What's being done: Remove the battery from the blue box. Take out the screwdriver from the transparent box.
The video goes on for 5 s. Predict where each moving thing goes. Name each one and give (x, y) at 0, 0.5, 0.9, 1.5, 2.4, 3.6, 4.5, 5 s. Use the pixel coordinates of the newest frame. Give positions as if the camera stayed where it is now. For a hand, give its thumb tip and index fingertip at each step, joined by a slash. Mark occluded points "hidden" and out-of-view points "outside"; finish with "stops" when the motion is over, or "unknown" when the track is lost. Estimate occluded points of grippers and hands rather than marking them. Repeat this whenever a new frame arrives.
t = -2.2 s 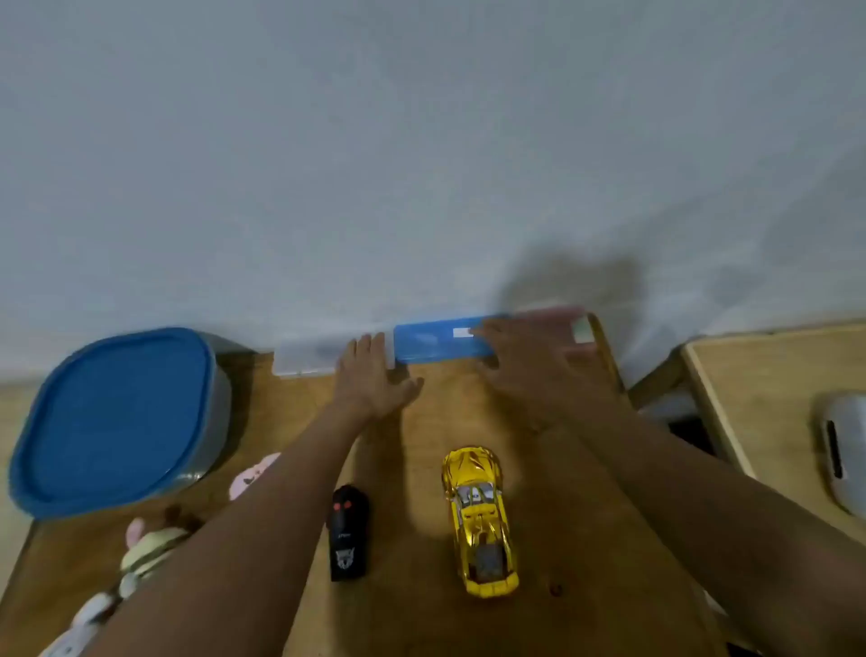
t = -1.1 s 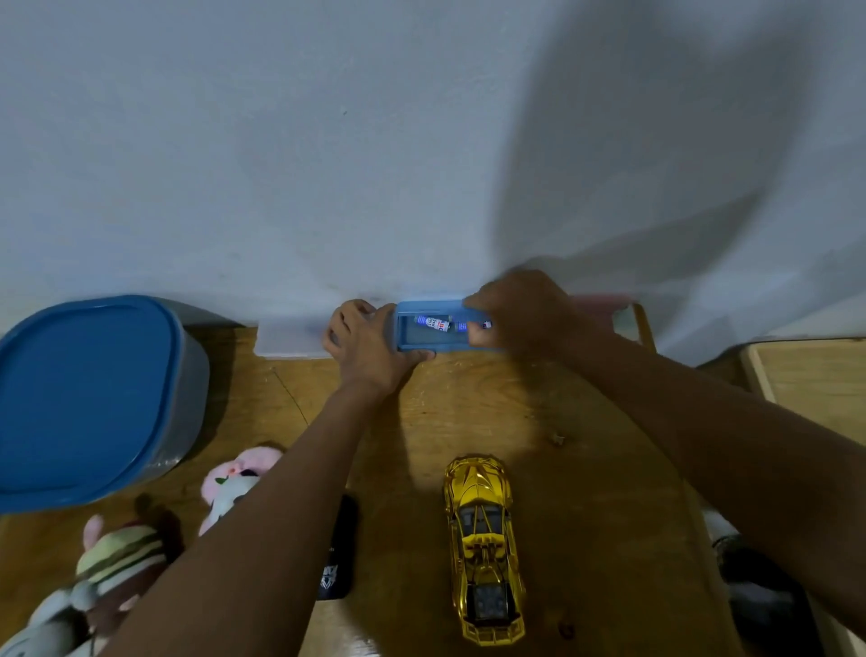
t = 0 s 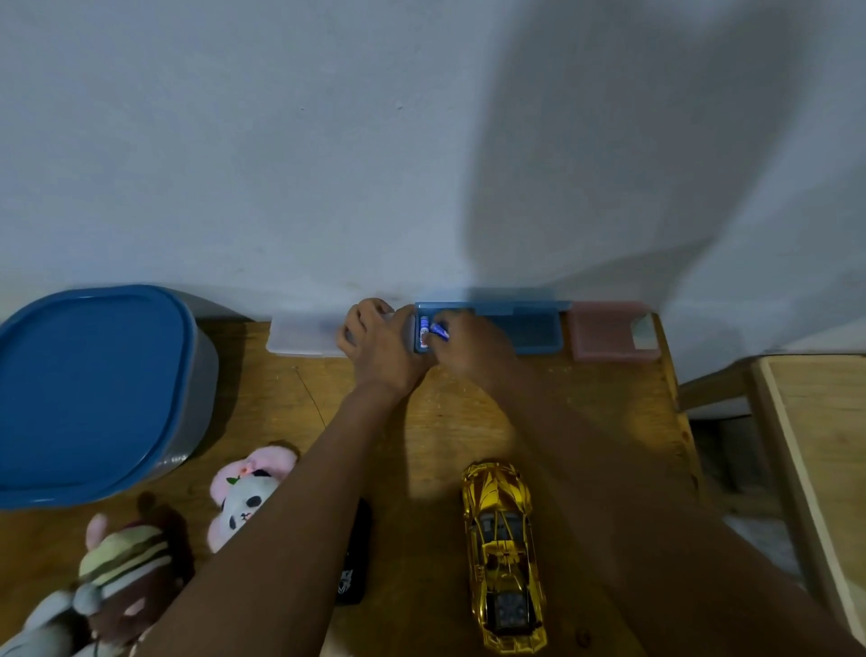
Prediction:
bunch of blue-white batteries: (433, 331) (428, 326) (441, 344) (461, 375) (460, 383) (537, 361) stops
left hand: (443, 343)/(415, 311) (437, 343)/(413, 304) (422, 349)/(409, 303) (447, 348)/(409, 305) (453, 347)/(437, 308) (447, 346)/(444, 325) (447, 346)/(443, 324) (381, 366)/(347, 307)
right hand: (426, 333)/(433, 320) (427, 321)/(433, 327) (424, 322)/(429, 345) (451, 365)/(465, 361) (454, 388)/(462, 369) (533, 370)/(545, 338) (526, 348)/(527, 327) (475, 372)/(477, 349)

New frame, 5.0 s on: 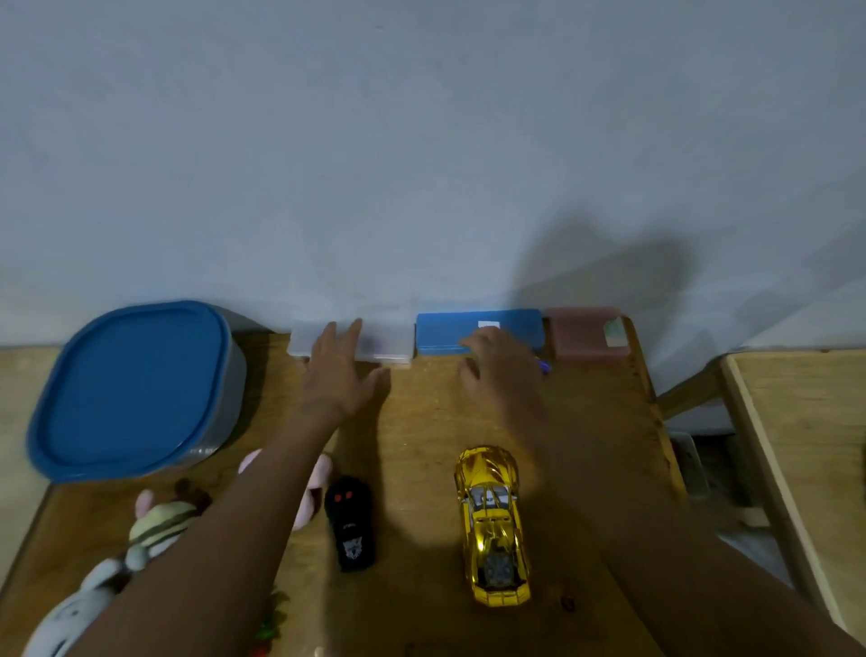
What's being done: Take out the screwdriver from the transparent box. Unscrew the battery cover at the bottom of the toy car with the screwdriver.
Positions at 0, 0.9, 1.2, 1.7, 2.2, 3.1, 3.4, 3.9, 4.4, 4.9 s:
transparent plastic box: (355, 340) (324, 335) (327, 334) (337, 336) (345, 337) (344, 336) (350, 341) stops
black-handled screwdriver: hidden hidden hidden (343, 338) (341, 335) (349, 341) (387, 367) (548, 444) (584, 513) (515, 510)
gold toy car: (491, 524) (491, 524) (491, 524) (491, 524) (491, 524) (491, 524) (491, 524) (491, 524) (490, 520) (463, 542)
left hand: (384, 365)/(355, 315) (328, 352)/(293, 335) (327, 351)/(296, 338) (331, 356)/(292, 331) (327, 356)/(316, 351) (324, 355)/(314, 353) (324, 359)/(305, 344) (459, 475)/(435, 453) (549, 546)/(469, 498) (457, 538)/(492, 530)
right hand: (464, 367)/(466, 348) (338, 350)/(349, 333) (342, 352)/(354, 337) (370, 312)/(369, 316) (351, 333)/(358, 327) (359, 351)/(368, 344) (400, 387)/(401, 367) (526, 451)/(529, 490) (563, 520)/(570, 548) (477, 528)/(474, 487)

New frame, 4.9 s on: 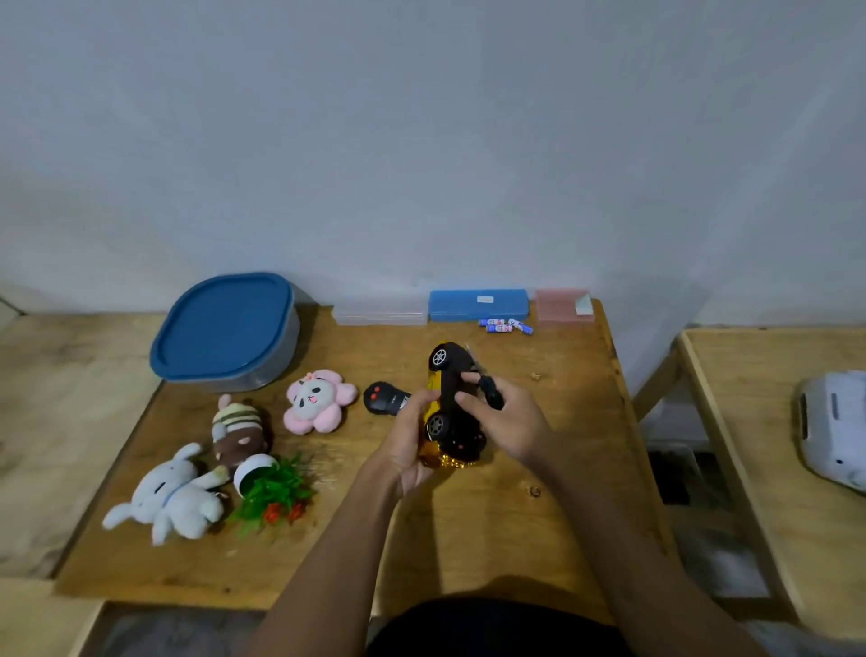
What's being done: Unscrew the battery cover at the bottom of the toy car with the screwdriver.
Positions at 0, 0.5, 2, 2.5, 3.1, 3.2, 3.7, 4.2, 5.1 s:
black-handled screwdriver: (489, 387) (434, 352) (422, 343) (428, 343) (403, 367) (401, 371) (401, 371) (398, 360) (396, 351)
gold toy car: (451, 405) (403, 390) (383, 394) (389, 399) (372, 383) (372, 385) (368, 387) (367, 390) (357, 383)
black battery cover: hidden (409, 389) (392, 394) (400, 397) (378, 383) (378, 385) (375, 386) (375, 390) (367, 384)
left hand: (446, 396)/(473, 405) (395, 381)/(418, 385) (379, 384)/(373, 394) (389, 391)/(401, 389) (363, 375)/(380, 370) (363, 375)/(381, 370) (359, 379)/(374, 374) (362, 382)/(369, 384) (355, 376)/(363, 374)
right hand: (460, 391)/(461, 371) (404, 372)/(409, 357) (384, 362)/(402, 356) (390, 367)/(418, 352) (407, 369)/(394, 382) (403, 372)/(392, 380) (400, 372)/(393, 392) (400, 354)/(412, 373) (391, 347)/(402, 349)

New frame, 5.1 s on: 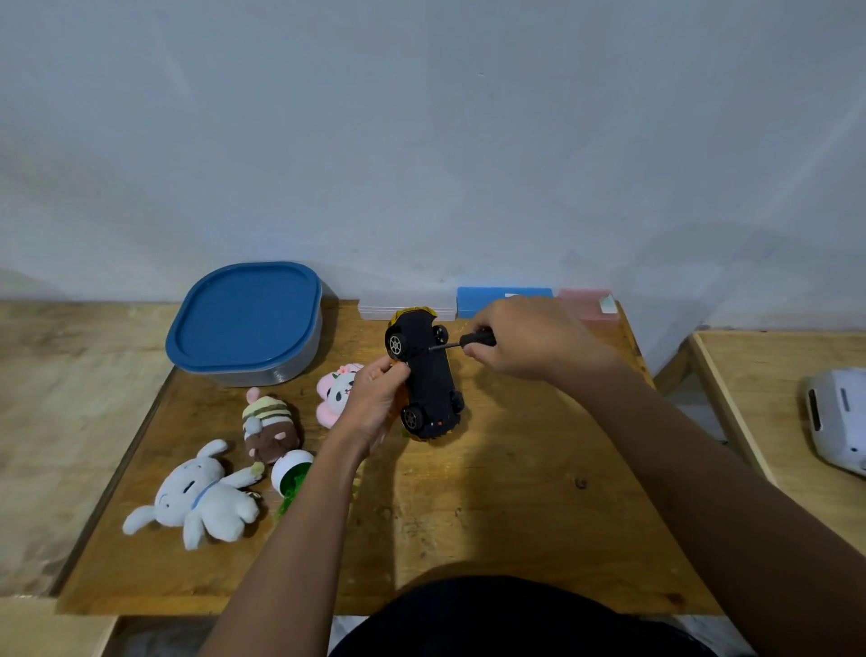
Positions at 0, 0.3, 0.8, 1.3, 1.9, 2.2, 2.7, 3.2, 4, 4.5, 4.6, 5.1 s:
right hand: (466, 335)/(472, 338) (458, 333)/(488, 346) (457, 327)/(502, 342) (460, 323)/(480, 338) (453, 334)/(474, 337) (447, 333)/(470, 336) (450, 326)/(497, 339) (454, 326)/(467, 338) (461, 344)/(458, 329) (467, 341)/(458, 330) (461, 341)/(459, 331) (452, 344)/(450, 323)

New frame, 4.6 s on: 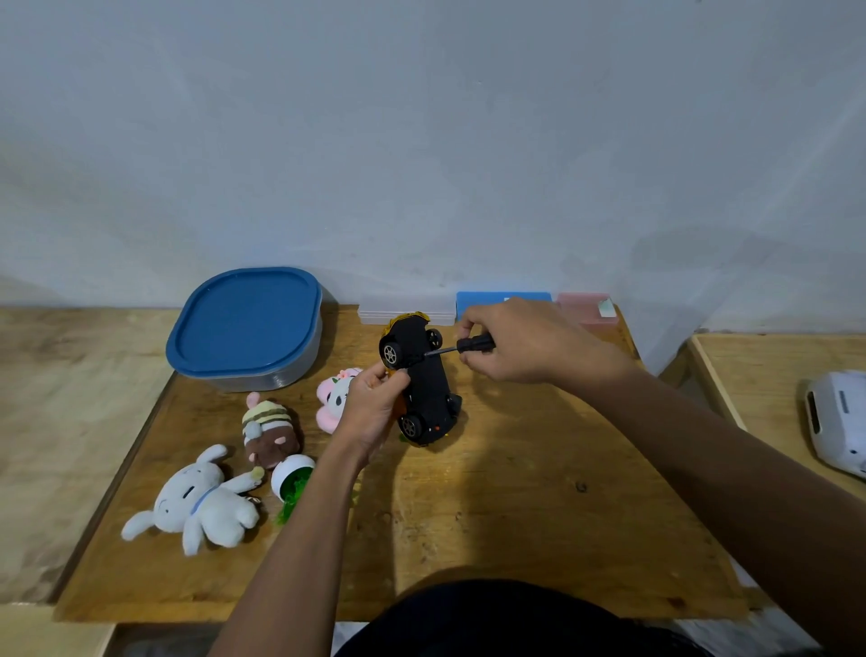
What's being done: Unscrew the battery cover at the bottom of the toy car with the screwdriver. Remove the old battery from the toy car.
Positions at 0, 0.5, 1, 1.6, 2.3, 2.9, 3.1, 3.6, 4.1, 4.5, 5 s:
black-handled screwdriver: (463, 345) (461, 347) (470, 361) (459, 353) (504, 356) (545, 422) (551, 421) (551, 422) (558, 452) stops
gold toy car: (419, 379) (418, 379) (418, 381) (423, 390) (434, 400) (446, 412) (447, 414) (450, 413) (448, 409) (445, 403) (446, 401)
black battery cover: (426, 379) (425, 379) (424, 381) (424, 385) (469, 375) (523, 432) (522, 433) stops
blue-white AA battery: hidden hidden hidden hidden (433, 399) (445, 411) (445, 413) (450, 412) (449, 408) (449, 403) (451, 398)
blue-white AA battery: hidden hidden hidden hidden (436, 411) (446, 423) (446, 425) (450, 424) (449, 420) (442, 416) hidden
blue-white AA battery: hidden hidden hidden hidden (430, 385) (448, 399) (449, 401) (451, 400) (449, 396) (448, 391) (448, 387)
left hand: (412, 372)/(421, 366) (409, 371)/(419, 367) (409, 374)/(418, 371) (415, 374)/(429, 370) (425, 382)/(427, 380) (437, 394)/(442, 396) (438, 395)/(443, 397) (440, 393)/(446, 396) (431, 389)/(442, 394) (433, 386)/(426, 393) (437, 385)/(428, 391)
right hand: (460, 344)/(459, 334) (452, 347)/(449, 327) (467, 371)/(482, 372) (441, 375)/(450, 378) (482, 367)/(495, 386) (533, 425)/(536, 435) (542, 424)/(547, 429) (546, 425)/(556, 428) (525, 403)/(536, 384) (440, 409)/(456, 386) (432, 406)/(458, 391)

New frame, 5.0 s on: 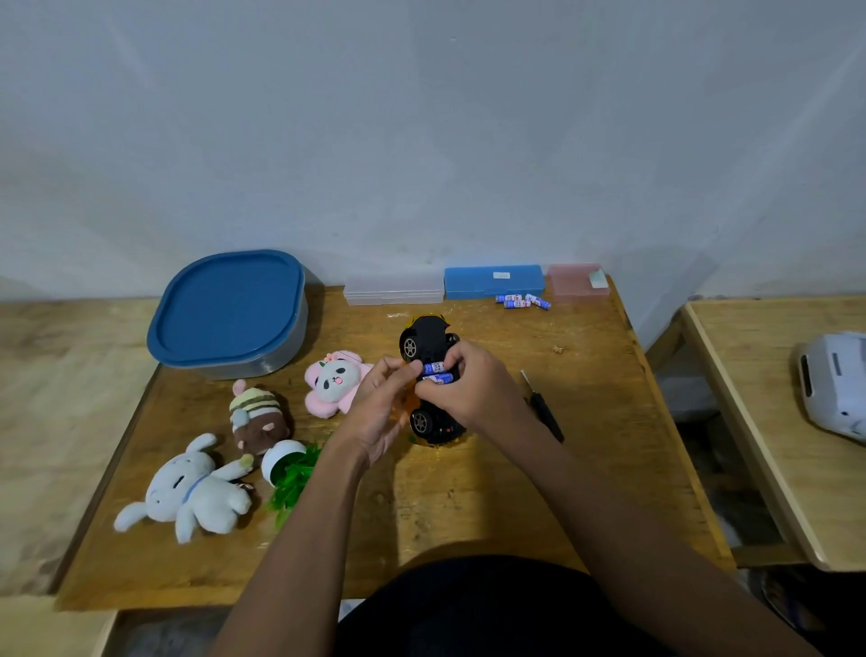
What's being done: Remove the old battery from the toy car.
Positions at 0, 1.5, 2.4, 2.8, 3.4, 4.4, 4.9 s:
gold toy car: (432, 381) (414, 378) (417, 431) (398, 422) (395, 408) (390, 372) (393, 373)
blue-white AA battery: (437, 378) (467, 364) (425, 404) (428, 407) (429, 405) (447, 368) (464, 378)
blue-white AA battery: hidden (413, 385) (410, 407) (409, 417) (406, 408) (428, 333) (459, 363)
blue-white AA battery: (433, 367) (419, 361) hidden hidden (409, 380) (396, 351) (397, 352)
left hand: (422, 365)/(413, 372) (400, 347)/(424, 357) (429, 400)/(433, 411) (421, 380)/(421, 398) (410, 367)/(412, 390) (376, 339)/(404, 351) (378, 340)/(401, 352)
right hand: (418, 387)/(444, 370) (449, 380)/(444, 371) (421, 414)/(417, 401) (418, 423)/(409, 405) (421, 415)/(387, 389) (434, 342)/(418, 344) (457, 329)/(444, 359)

